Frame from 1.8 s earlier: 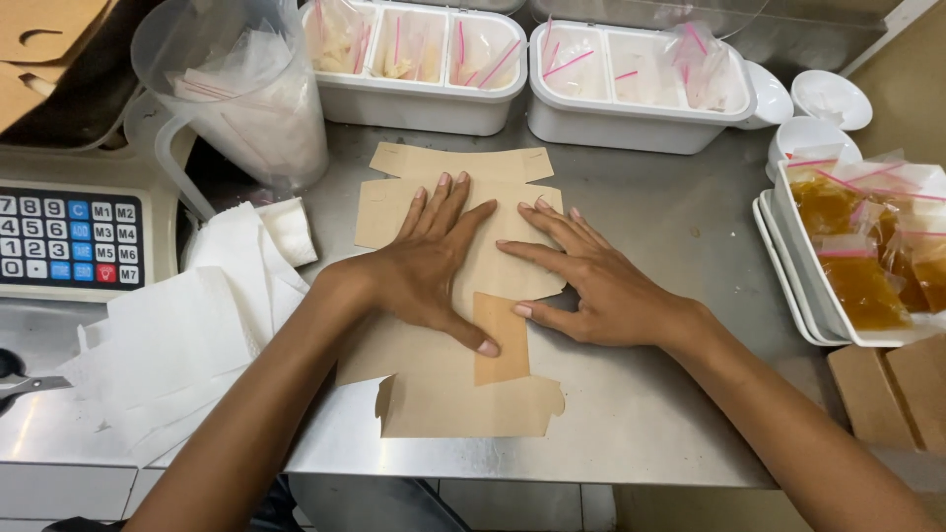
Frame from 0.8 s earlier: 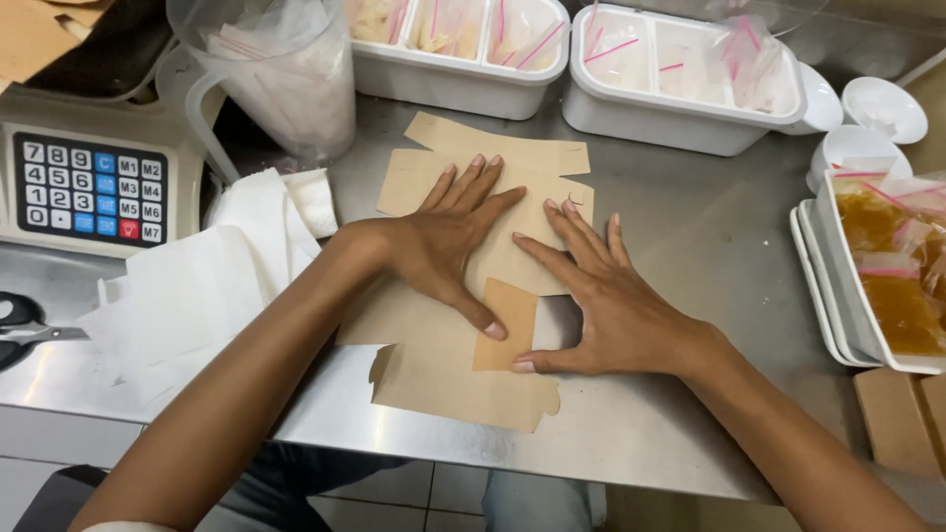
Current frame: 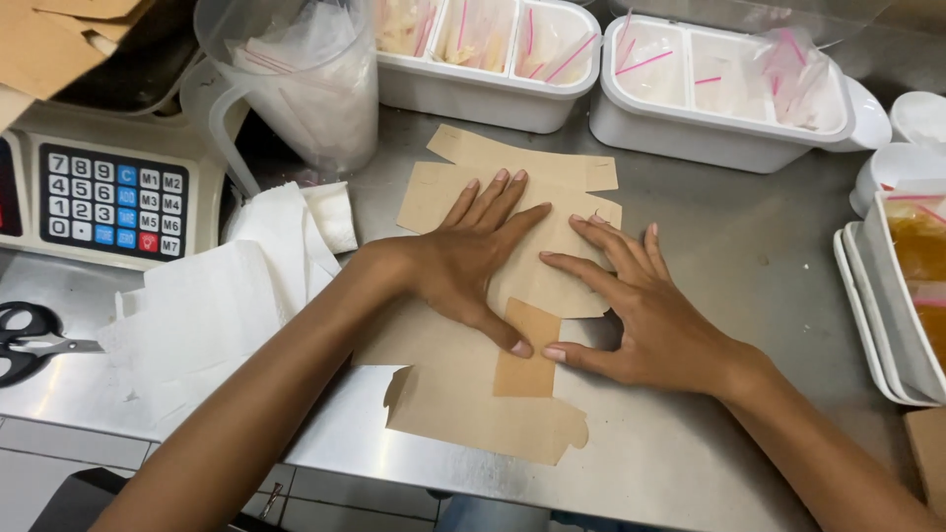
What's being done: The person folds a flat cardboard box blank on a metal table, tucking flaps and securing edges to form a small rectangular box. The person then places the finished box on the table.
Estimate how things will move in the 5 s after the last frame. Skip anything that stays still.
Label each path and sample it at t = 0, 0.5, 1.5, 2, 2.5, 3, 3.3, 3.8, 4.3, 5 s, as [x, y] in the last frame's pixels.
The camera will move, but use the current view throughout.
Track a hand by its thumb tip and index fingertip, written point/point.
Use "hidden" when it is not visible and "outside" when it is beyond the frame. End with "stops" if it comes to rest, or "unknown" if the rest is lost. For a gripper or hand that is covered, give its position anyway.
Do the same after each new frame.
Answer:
brown cardboard box blank: [494, 288] [497, 293] [496, 291] [491, 292] [509, 287] [511, 282] [467, 262] [482, 276] stops
left hand: [523, 363]/[550, 205] [492, 361]/[554, 211] [512, 342]/[549, 209] [521, 338]/[552, 219] [515, 354]/[484, 353] [546, 388]/[546, 385] [522, 373]/[516, 391] [514, 383]/[526, 371] [533, 399]/[521, 391] [536, 391]/[519, 393]
right hand: [551, 353]/[541, 258] [551, 384]/[525, 313] [563, 339]/[568, 308] [550, 341]/[543, 318] [557, 338]/[550, 316] [600, 302]/[587, 289] [619, 355]/[599, 342] [549, 415]/[543, 391] [566, 360]/[569, 348] [561, 365]/[571, 358]

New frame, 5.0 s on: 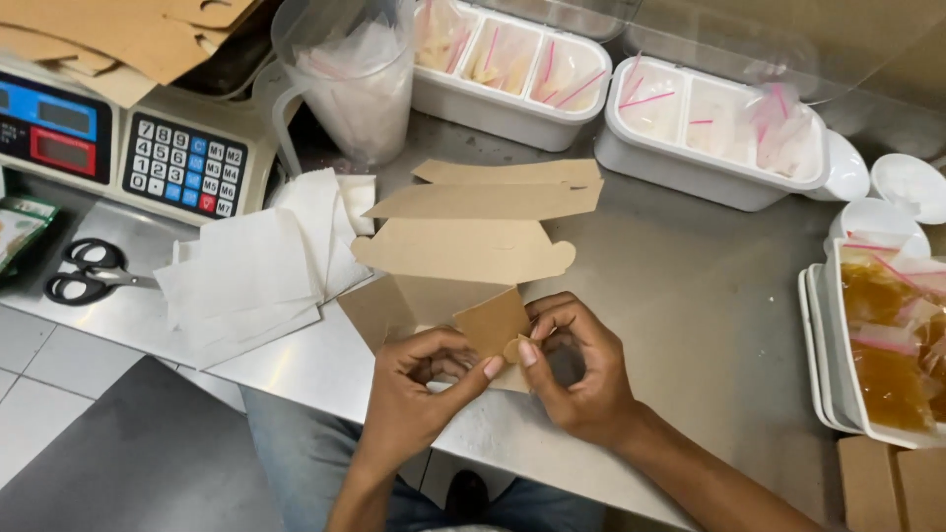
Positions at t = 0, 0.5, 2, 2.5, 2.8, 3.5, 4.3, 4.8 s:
brown cardboard box blank: [466, 266] [464, 267] [466, 273] [469, 270] [465, 269] [468, 274] [475, 288] [434, 327]
left hand: [502, 365]/[488, 365] [498, 370]/[477, 383] [502, 377]/[484, 387] [501, 383]/[488, 377] [496, 375]/[483, 372] [506, 378]/[494, 350] [524, 364]/[527, 363] [528, 391]/[536, 358]
right hand: [526, 345]/[535, 341] [529, 349]/[538, 343] [525, 354]/[535, 350] [529, 346]/[543, 342] [527, 348]/[541, 344] [522, 349]/[532, 340] [602, 425]/[601, 320] [572, 389]/[560, 342]

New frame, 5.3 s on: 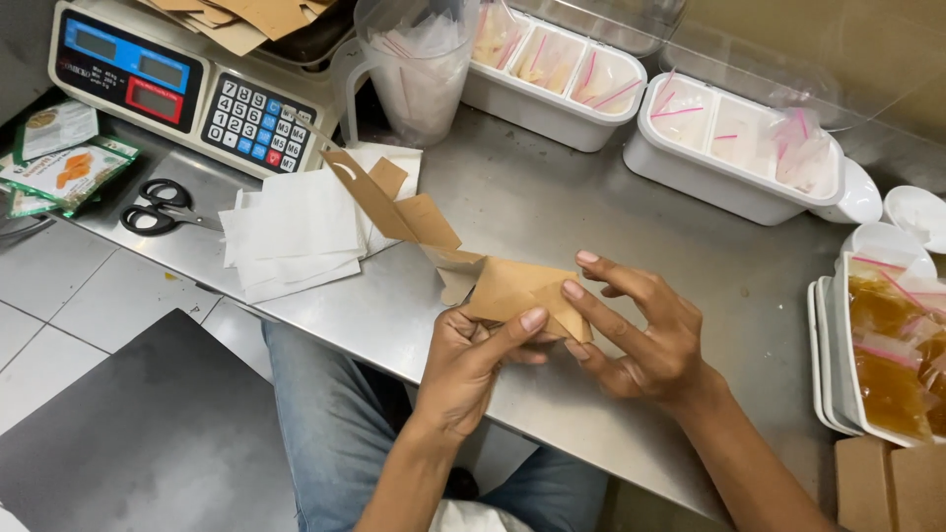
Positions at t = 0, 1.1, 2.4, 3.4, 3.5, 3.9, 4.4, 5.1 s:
brown cardboard box blank: [470, 269] [469, 290] [495, 237] [493, 247] stops
left hand: [545, 312]/[546, 301] [544, 344]/[548, 303] [560, 326]/[569, 312] [547, 318]/[554, 304] [548, 318]/[558, 307] [555, 325]/[560, 317] stops
right hand: [572, 341]/[563, 293] [598, 287]/[592, 240] [586, 297]/[570, 269] [577, 313]/[577, 296] [574, 322]/[571, 308] [581, 341]/[574, 347] [582, 347]/[572, 349] [571, 348]/[557, 346]

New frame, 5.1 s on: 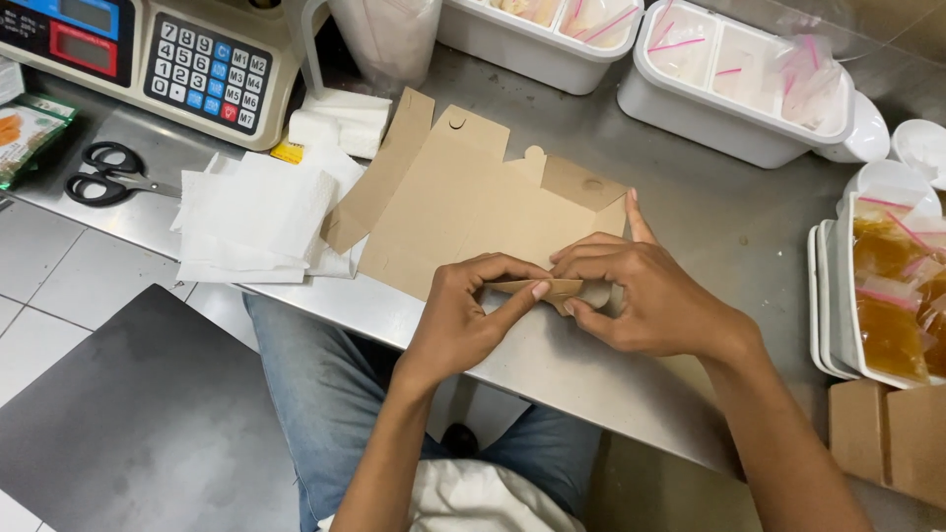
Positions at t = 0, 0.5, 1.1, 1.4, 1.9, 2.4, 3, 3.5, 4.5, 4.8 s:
left hand: [545, 285]/[550, 282] [551, 287]/[554, 281] [548, 285]/[554, 281] [548, 285]/[552, 278] [550, 289]/[555, 281] [547, 286]/[553, 278] [549, 292]/[560, 281] [531, 272]/[529, 248] [524, 275]/[523, 253] [526, 285]/[522, 263]
right hand: [563, 308]/[550, 306] [546, 307]/[537, 302] [550, 300]/[548, 307] [550, 310]/[535, 296] [547, 305]/[546, 298] [554, 307]/[544, 292] [551, 306]/[551, 299] [590, 248]/[609, 221] [556, 270]/[554, 265] [549, 286]/[564, 252]

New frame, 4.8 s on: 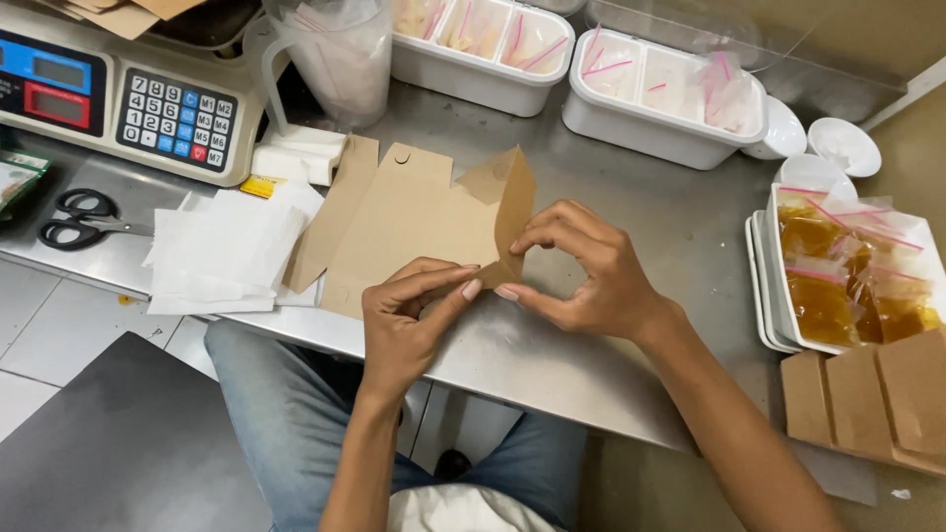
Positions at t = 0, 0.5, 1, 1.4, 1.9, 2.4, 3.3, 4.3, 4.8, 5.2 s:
brown cardboard box blank: [421, 225] [438, 243] [509, 202] [564, 216] [567, 217] [557, 221] [551, 220] [559, 167] stops
left hand: [481, 287]/[475, 267] [517, 324]/[529, 309] [515, 192]/[504, 166] [608, 122]/[600, 107] [586, 164]/[588, 165] [590, 167]/[591, 168] [592, 177]/[587, 169] [592, 168]/[596, 136] [592, 175]/[587, 141] [600, 186]/[595, 150]
right hand: [501, 285]/[511, 253] [587, 181]/[576, 170] [636, 196]/[635, 201] [643, 170]/[657, 121] [629, 168]/[622, 170] [622, 167]/[632, 179] [608, 167]/[616, 166] [616, 167]/[631, 156] [609, 165]/[621, 148] [648, 149]/[639, 135]

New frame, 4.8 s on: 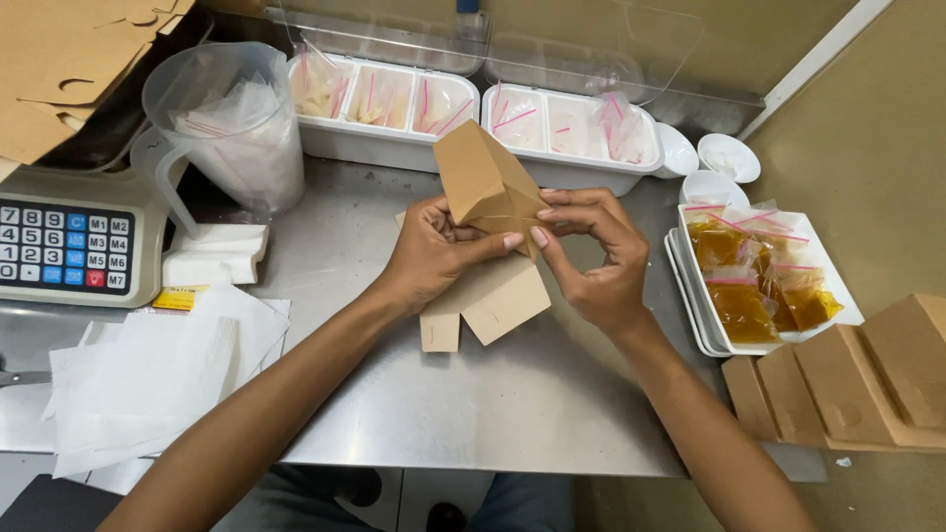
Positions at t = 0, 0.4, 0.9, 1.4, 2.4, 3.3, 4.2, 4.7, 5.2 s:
brown cardboard box blank: [485, 229] [489, 232] [495, 246] [499, 248] [509, 233] [467, 207] [457, 215] [461, 203] [474, 226]
left hand: [520, 240]/[509, 206] [530, 250]/[519, 214] [534, 259]/[530, 221] [514, 225]/[513, 223] [499, 275]/[505, 268] [539, 238]/[518, 221] [538, 238]/[523, 233] [535, 216]/[521, 214] [440, 242]/[435, 241]
right hand: [534, 229]/[542, 213] [567, 209]/[556, 196] [568, 194]/[540, 179] [564, 200]/[546, 180] [533, 300]/[565, 175] [544, 232]/[559, 230] [525, 229]/[541, 225] [540, 220]/[546, 221] [565, 204]/[568, 208]

